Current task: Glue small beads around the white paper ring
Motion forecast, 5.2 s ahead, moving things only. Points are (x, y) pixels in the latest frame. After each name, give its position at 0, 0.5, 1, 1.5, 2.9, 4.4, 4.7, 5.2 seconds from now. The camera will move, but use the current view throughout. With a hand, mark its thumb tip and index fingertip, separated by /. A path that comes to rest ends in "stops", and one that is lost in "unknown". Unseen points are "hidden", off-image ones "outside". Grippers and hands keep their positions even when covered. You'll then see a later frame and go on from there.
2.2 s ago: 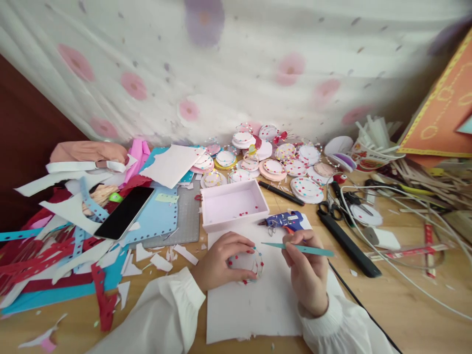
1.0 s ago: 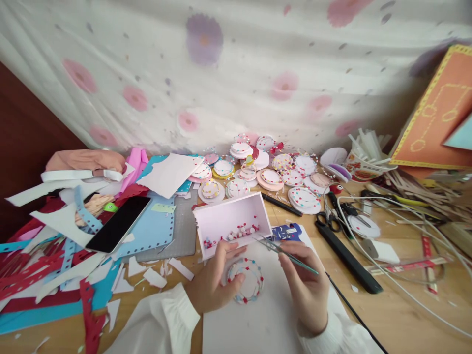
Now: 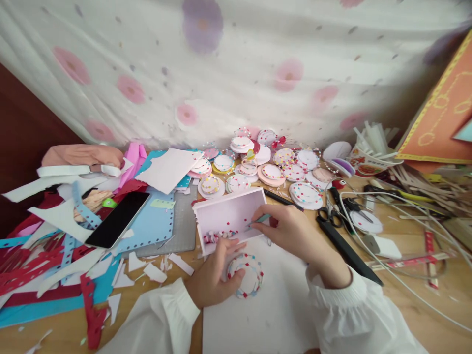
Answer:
teal tweezers: (262, 222) (260, 231) (245, 233) (244, 233) hidden (261, 249) (261, 249) (263, 252)
left hand: (241, 272)/(239, 247) (251, 302)/(238, 248) (250, 300)/(239, 246) (250, 301)/(239, 245) (250, 299)/(240, 245) (233, 251)/(239, 254) stops
right hand: (257, 223)/(256, 224) (270, 229)/(260, 230) (265, 229)/(253, 235) (264, 230)/(251, 235) (273, 218)/(258, 219) (271, 250)/(254, 250) stops

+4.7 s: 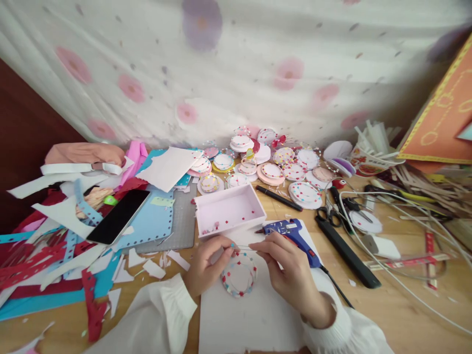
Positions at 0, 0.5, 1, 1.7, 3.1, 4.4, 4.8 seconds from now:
teal tweezers: (258, 247) (260, 249) (282, 246) (231, 351) (218, 300) stops
blue hot glue gun: (293, 231) (293, 231) (293, 231) (293, 231) (290, 248) (286, 252) (314, 229)
small blue bead: hidden (236, 245) (227, 257) (207, 282) (234, 256) stops
left hand: (231, 248)/(236, 251) (232, 249)/(238, 253) (231, 253)/(243, 238) (225, 299)/(232, 338) (236, 267)/(220, 302) (239, 271)/(221, 304) (238, 271)/(221, 305)
right hand: (268, 250)/(251, 248) (265, 249)/(254, 249) (285, 245)/(276, 243) (266, 322)/(248, 302) (284, 260)/(304, 253) (284, 260)/(298, 274) (300, 243)/(327, 237)

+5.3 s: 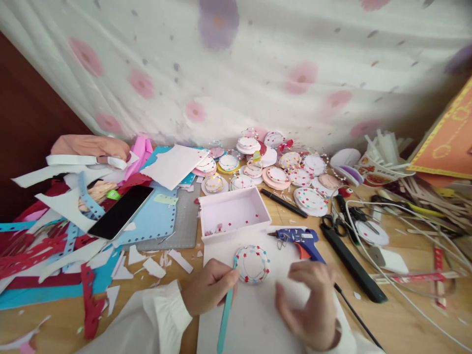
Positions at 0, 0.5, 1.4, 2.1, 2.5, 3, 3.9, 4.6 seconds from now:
teal tweezers: (228, 306) (233, 307) (280, 263) (275, 270) (273, 270) (273, 268) (269, 268) (288, 263)
small blue bead: (236, 259) (236, 258) (245, 259) (241, 267) stops
left hand: (240, 269)/(227, 308) (244, 270)/(224, 295) (242, 277)/(242, 247) (249, 285)/(245, 258) (249, 285)/(246, 258) (249, 287)/(246, 258) (249, 286)/(245, 259) (246, 282)/(246, 259)
right hand: (279, 280)/(287, 278) (238, 307)/(232, 312) (282, 253)/(288, 260) (275, 260)/(280, 270) (273, 260)/(279, 271) (274, 258)/(280, 269) (269, 258)/(276, 269) (286, 251)/(297, 261)

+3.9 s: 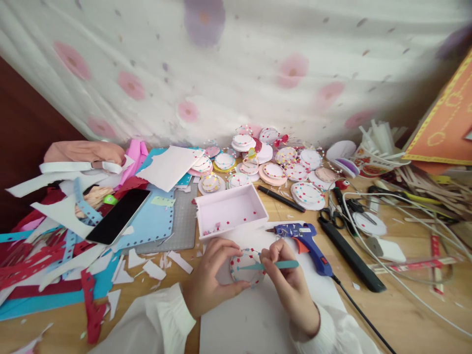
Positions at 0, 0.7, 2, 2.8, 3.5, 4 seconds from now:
teal tweezers: (267, 265) (285, 259) (268, 218) (277, 231) (253, 233) (257, 229)
pale pink bead box: (232, 210) (232, 210) (229, 214) (235, 222) stops
left hand: (248, 284)/(243, 257) (245, 280)/(244, 258) (239, 285)/(235, 236) (232, 274)/(232, 251) stops
right hand: (267, 256)/(274, 266) (283, 248)/(295, 257) (259, 218)/(264, 223) (276, 232)/(272, 235) (253, 234)/(249, 238) (260, 231)/(263, 240)

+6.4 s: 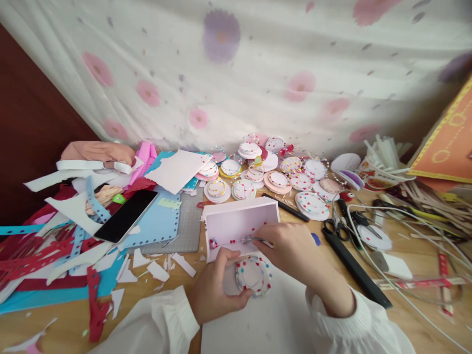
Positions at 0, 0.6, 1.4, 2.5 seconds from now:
teal tweezers: (260, 240) (265, 252) (274, 273) (271, 276)
pale pink bead box: (241, 228) (240, 226) (236, 219) (236, 219)
left hand: (246, 293)/(237, 258) (246, 293)/(237, 258) (234, 269)/(239, 267) (232, 266)/(235, 277)
right hand: (260, 240)/(262, 247) (253, 243)/(254, 253) (270, 274)/(264, 273) (267, 276)/(263, 277)

